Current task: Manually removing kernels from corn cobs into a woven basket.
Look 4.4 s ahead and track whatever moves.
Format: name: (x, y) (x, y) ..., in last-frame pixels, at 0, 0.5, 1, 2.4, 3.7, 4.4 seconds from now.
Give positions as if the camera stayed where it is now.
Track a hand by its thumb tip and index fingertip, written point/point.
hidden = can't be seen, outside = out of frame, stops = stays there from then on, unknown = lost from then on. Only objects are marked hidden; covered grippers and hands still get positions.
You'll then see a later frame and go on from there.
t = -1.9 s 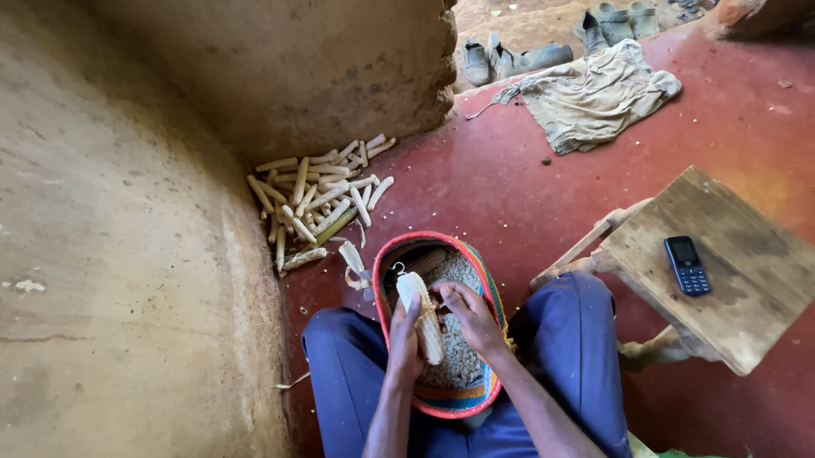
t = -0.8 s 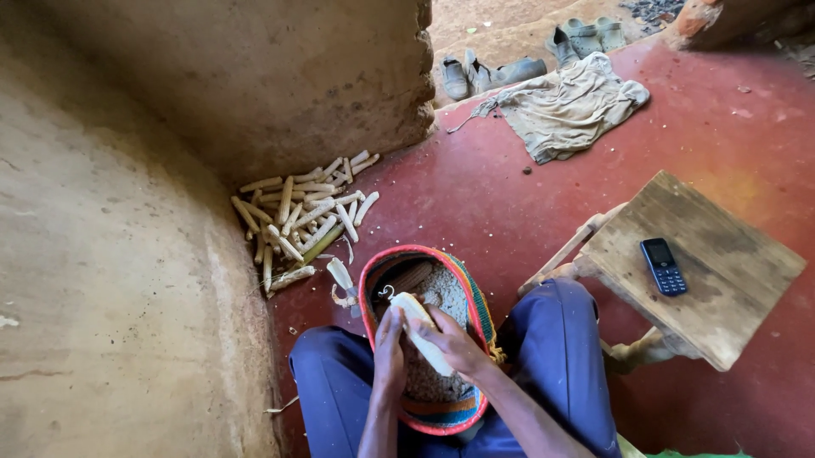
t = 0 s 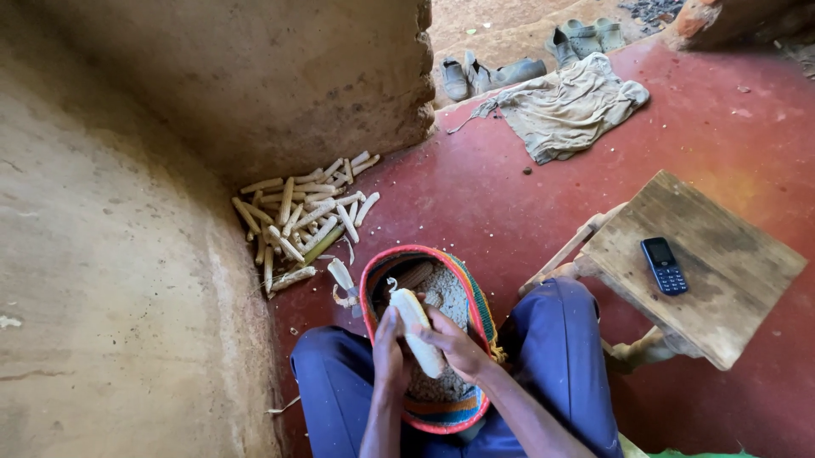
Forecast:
left hand: (395, 309)/(414, 296) (394, 311)/(405, 298) (403, 311)/(414, 298) (411, 315)/(411, 298) (394, 311)/(395, 297) (390, 309)/(398, 292)
right hand: (414, 329)/(403, 302) (415, 325)/(405, 306) (422, 324)/(408, 305) (429, 312)/(422, 326) (409, 324)/(408, 313) (414, 295)/(406, 316)

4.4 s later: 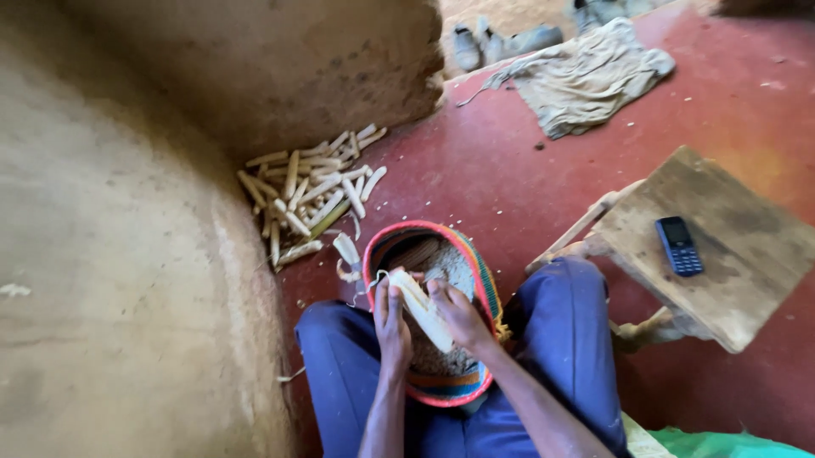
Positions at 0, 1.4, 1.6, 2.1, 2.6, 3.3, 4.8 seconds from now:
white corn cob with kernels and a curly husk strand: (422, 310) (413, 307) (404, 321) (421, 313) (420, 315) (412, 326) (429, 288)
left hand: (395, 286)/(403, 268) (403, 290)/(394, 271) (380, 295)/(378, 276) (414, 291)/(414, 281) (410, 295)/(411, 286) (405, 308)/(400, 294) (429, 299)/(436, 280)
right hand: (420, 271)/(411, 293) (417, 294)/(413, 291) (411, 312)/(402, 305) (410, 322)/(405, 299) (403, 328)/(403, 300) (409, 336)/(397, 295) (429, 288)/(426, 261)

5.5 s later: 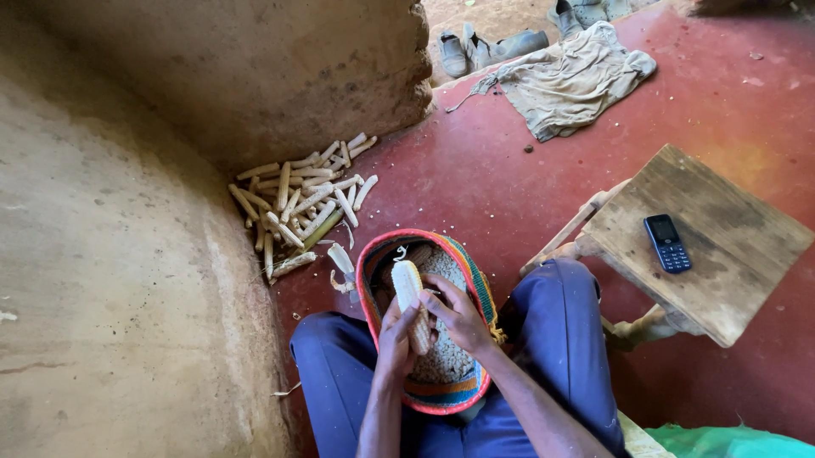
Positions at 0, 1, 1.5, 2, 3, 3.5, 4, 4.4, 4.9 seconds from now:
white corn cob with kernels and a curly husk strand: (411, 307) (402, 304) (407, 297) (399, 305) (402, 306) (397, 310) (393, 307) (419, 307) (416, 311)
left hand: (416, 303)/(420, 288) (412, 300)/(410, 287) (412, 303)/(410, 278) (396, 294)/(405, 288) (410, 301)/(406, 284) (410, 300)/(404, 291) (386, 294)/(393, 270) (402, 297)/(413, 279) (398, 298)/(409, 285)
right hand: (422, 294)/(414, 277) (428, 288)/(418, 282) (427, 283)/(419, 279) (431, 282)/(420, 282) (428, 286)/(417, 284) (426, 290)/(416, 285) (407, 306)/(399, 301) (409, 321)/(402, 291) (408, 322)/(400, 297)

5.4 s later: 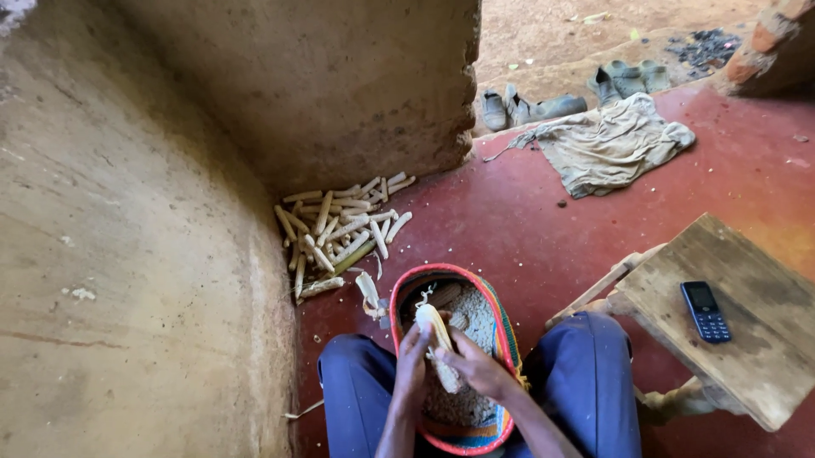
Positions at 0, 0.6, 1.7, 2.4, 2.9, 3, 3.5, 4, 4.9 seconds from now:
left hand: (431, 325)/(446, 315) (432, 326)/(448, 316) (421, 322)/(428, 318) (427, 323)/(436, 318) (432, 327)/(424, 318) (440, 328)/(432, 319) (437, 326)/(431, 317) (409, 320)/(431, 310) (435, 328)/(436, 319)
right hand: (436, 351)/(429, 323) (434, 348)/(429, 329) (430, 350)/(427, 324) (432, 348)/(426, 335) (447, 337)/(433, 334) (455, 330)/(440, 336) (450, 340)/(438, 339) (438, 347)/(423, 338) (439, 362)/(435, 322)

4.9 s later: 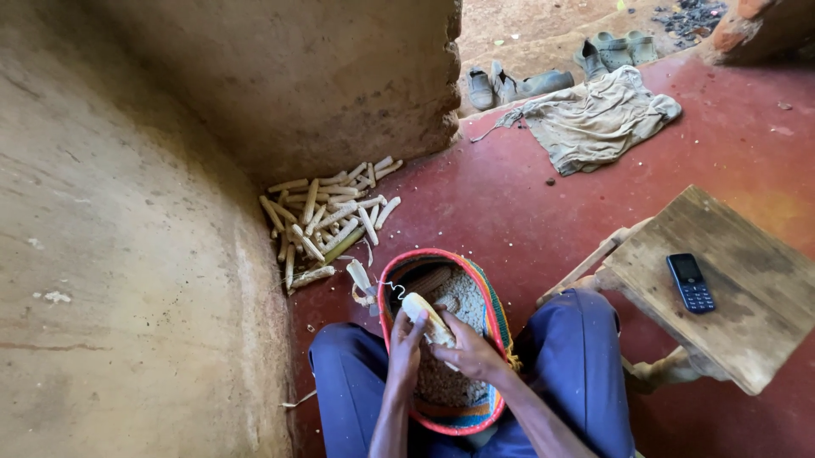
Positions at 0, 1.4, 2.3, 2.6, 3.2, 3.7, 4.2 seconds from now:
white corn cob with kernels and a curly husk strand: (432, 328) (435, 315) (426, 315) (421, 311) (429, 317) (427, 317) (426, 326)
left hand: (424, 313)/(425, 304) (447, 318)/(446, 317) (442, 318)/(438, 313) (437, 324)/(427, 307) (421, 307)/(428, 297) (416, 304)/(431, 294) (413, 306)/(412, 289)
right hand: (430, 347)/(425, 307) (453, 304)/(429, 301) (452, 304)/(436, 302) (453, 305)/(440, 296) (431, 332)/(424, 312) (428, 332)/(421, 312) (427, 335)/(421, 319)

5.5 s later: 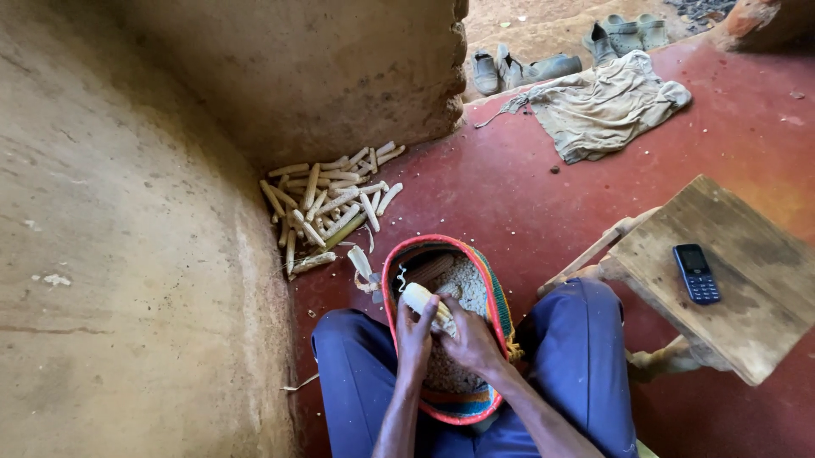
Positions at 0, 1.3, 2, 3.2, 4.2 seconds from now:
white corn cob with kernels and a curly husk strand: (430, 312) (436, 295) (418, 301) (422, 292) (474, 281)
left hand: (433, 299)/(427, 294) (450, 309)/(438, 284) (434, 299)/(428, 297) (441, 311)/(427, 290) (387, 292)/(394, 281)
right hand: (441, 333)/(438, 293) (454, 298)/(445, 305) (459, 291)/(446, 288) (461, 286)/(451, 284) (453, 300)/(468, 294)

